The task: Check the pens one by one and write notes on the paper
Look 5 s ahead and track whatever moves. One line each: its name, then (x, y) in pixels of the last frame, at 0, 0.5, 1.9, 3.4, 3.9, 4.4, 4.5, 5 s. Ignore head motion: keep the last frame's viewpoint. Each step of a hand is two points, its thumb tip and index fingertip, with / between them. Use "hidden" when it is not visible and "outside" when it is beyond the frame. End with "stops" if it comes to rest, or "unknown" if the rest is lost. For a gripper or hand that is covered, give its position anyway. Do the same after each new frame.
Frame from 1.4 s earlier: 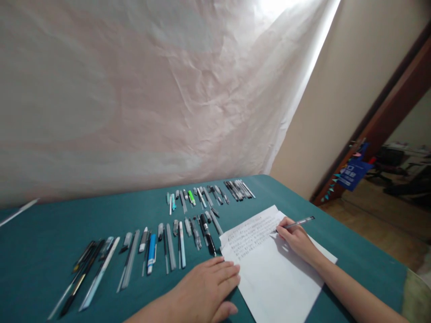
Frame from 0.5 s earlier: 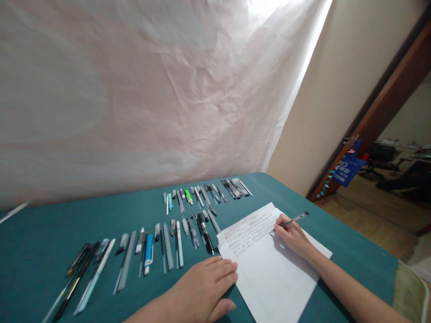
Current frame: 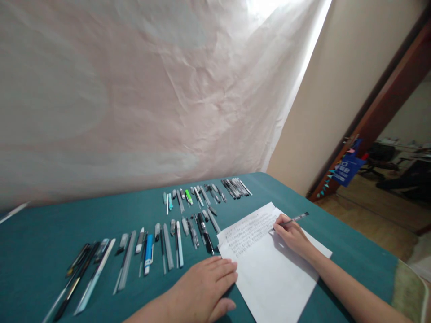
clear pen with black grip and end: (290, 222) (288, 220) (188, 245) (191, 243) (198, 247) (187, 221) (168, 212) hidden
left hand: (235, 312)/(244, 280) (234, 311)/(244, 281) (193, 232)/(193, 221) (189, 229)/(201, 231) (191, 231)/(204, 234) (177, 220)/(185, 224) (170, 217)/(178, 221) (171, 217)/(175, 213)
right hand: (276, 226)/(279, 231) (274, 220)/(277, 227) (203, 229)/(198, 223) (206, 226)/(200, 235) (206, 229)/(200, 242) (203, 219)/(200, 220) (208, 210)/(207, 210) (231, 193)/(231, 195)

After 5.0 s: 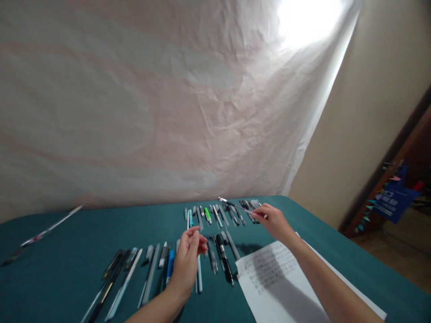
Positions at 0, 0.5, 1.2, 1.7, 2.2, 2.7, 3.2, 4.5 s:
clear pen with black grip and end: (239, 208) (269, 208) (259, 212) stops
gray pen with black refill: (240, 215) (240, 215) (240, 215) (237, 213) (227, 210) (196, 242) (191, 239) (204, 236)
left hand: (198, 234)/(201, 230) (203, 238)/(205, 235) (201, 237)/(205, 235) (201, 237)/(205, 235) (204, 238)/(208, 234) (200, 232)/(204, 235) (189, 228)/(195, 231) (215, 251)/(213, 231)
right hand: (254, 215)/(254, 218) (277, 214)/(279, 217) (257, 211)/(258, 211) (239, 214)/(241, 211) (236, 219)/(235, 220) (215, 251)/(211, 254) (213, 253)/(212, 257) (237, 207)/(237, 208)

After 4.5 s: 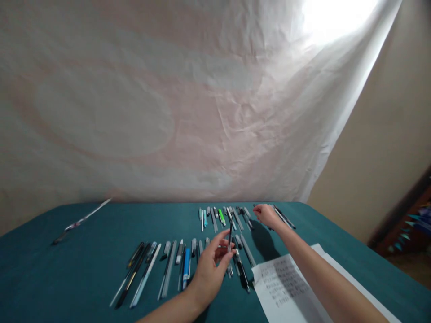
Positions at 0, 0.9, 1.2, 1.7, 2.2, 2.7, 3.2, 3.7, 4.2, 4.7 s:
gray pen with black refill: (230, 237) (229, 239) (230, 240) (234, 242) (234, 241) (231, 242) (230, 238) (230, 241) (231, 243) (230, 247)
translucent pen barrel: hidden hidden hidden hidden hidden hidden (246, 212) (246, 203) (244, 214) (243, 222)
left hand: (232, 253)/(230, 233) (232, 256)/(231, 234) (232, 257)/(232, 235) (235, 258)/(235, 237) (235, 258)/(236, 237) (234, 259)/(233, 237) (232, 257)/(233, 237) (233, 259)/(236, 240) (235, 259)/(239, 242) (233, 257)/(240, 242)
right hand: (252, 210)/(252, 212) (251, 219)/(251, 216) (252, 212)/(250, 214) (243, 214)/(242, 216) (240, 219)/(241, 222) (251, 203)/(251, 207) (245, 210)/(246, 208) (244, 204)/(244, 206) (245, 215)/(246, 215) (241, 227)/(242, 229)

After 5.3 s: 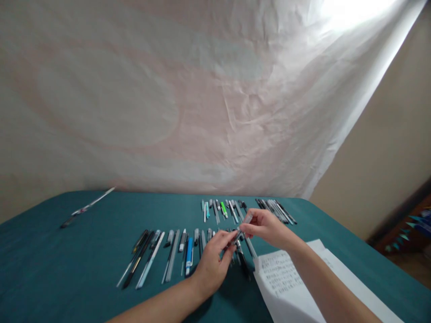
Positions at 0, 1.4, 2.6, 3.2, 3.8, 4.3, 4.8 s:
gray pen with black refill: (235, 238) (236, 239) (241, 242) (267, 262) (278, 285) (291, 284) (287, 291)
translucent pen barrel: (245, 223) (246, 228) (253, 235) (276, 261) (284, 263) (290, 266) (287, 269)
left hand: (235, 246)/(243, 233) (234, 247)/(243, 235) (239, 248)/(249, 238) (256, 273)/(271, 265) (273, 298)/(284, 287) outside outside
right hand: (240, 227)/(245, 229) (255, 224)/(249, 220) (263, 233)/(262, 236) (285, 266)/(281, 266) (282, 280)/(274, 271) (289, 284)/(277, 269) (288, 288)/(275, 277)

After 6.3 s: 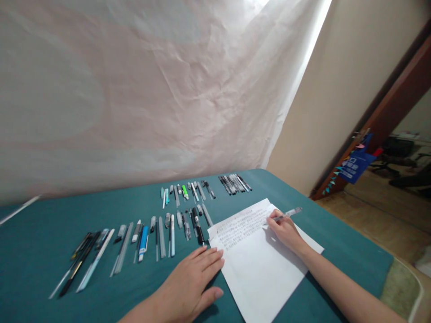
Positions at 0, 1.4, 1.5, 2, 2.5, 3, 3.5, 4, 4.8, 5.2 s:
gray pen with black refill: (282, 217) (280, 219) (281, 219) (278, 218) (205, 255) (195, 247) (186, 240) (219, 182) (213, 183) (210, 184)
translucent pen barrel: (292, 213) (290, 214) (291, 215) (291, 217) (209, 230) (201, 219) (191, 221) (219, 177) hidden hidden
left hand: (221, 294)/(231, 262) (222, 293)/(230, 264) (222, 294)/(230, 264) (221, 296)/(229, 266) (221, 310)/(230, 274) (215, 283)/(216, 278) (209, 273)/(214, 256) (207, 277)/(212, 253) (194, 256)/(200, 244) (193, 256)/(200, 245)
right hand: (269, 219)/(272, 225) (269, 222)/(271, 227) (268, 222)/(271, 227) (266, 219)/(265, 222) (209, 239)/(209, 238) (200, 234)/(195, 230) (195, 236)/(195, 237) (221, 184)/(223, 187) (207, 189)/(213, 184) (209, 191)/(211, 188)

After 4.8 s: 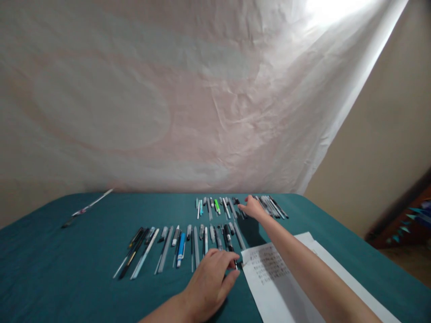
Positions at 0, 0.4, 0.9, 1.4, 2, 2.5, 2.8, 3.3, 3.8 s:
clear pen barrel with black grip: (240, 207) (245, 208) (229, 229) (229, 234) (237, 230) (236, 232) (231, 228) (226, 227) (226, 228)
thin black ink refill: hidden hidden (232, 212) (237, 209) (260, 193) (242, 218) (231, 223) (226, 222) (227, 223)
left hand: (237, 275)/(243, 263) (237, 274)/(243, 265) (226, 251)/(224, 235) (226, 251)/(230, 241) (228, 253)/(235, 246) (228, 253)/(233, 247) (226, 252)/(229, 245) (223, 249)/(226, 244) (223, 248)/(227, 245)
right hand: (241, 205)/(247, 201) (243, 208)/(244, 205) (227, 225)/(226, 225) (230, 218)/(231, 219) (257, 196)/(253, 204) (250, 204)/(245, 213) (242, 203)/(241, 207) (239, 207)/(234, 205) (242, 214)/(243, 217)

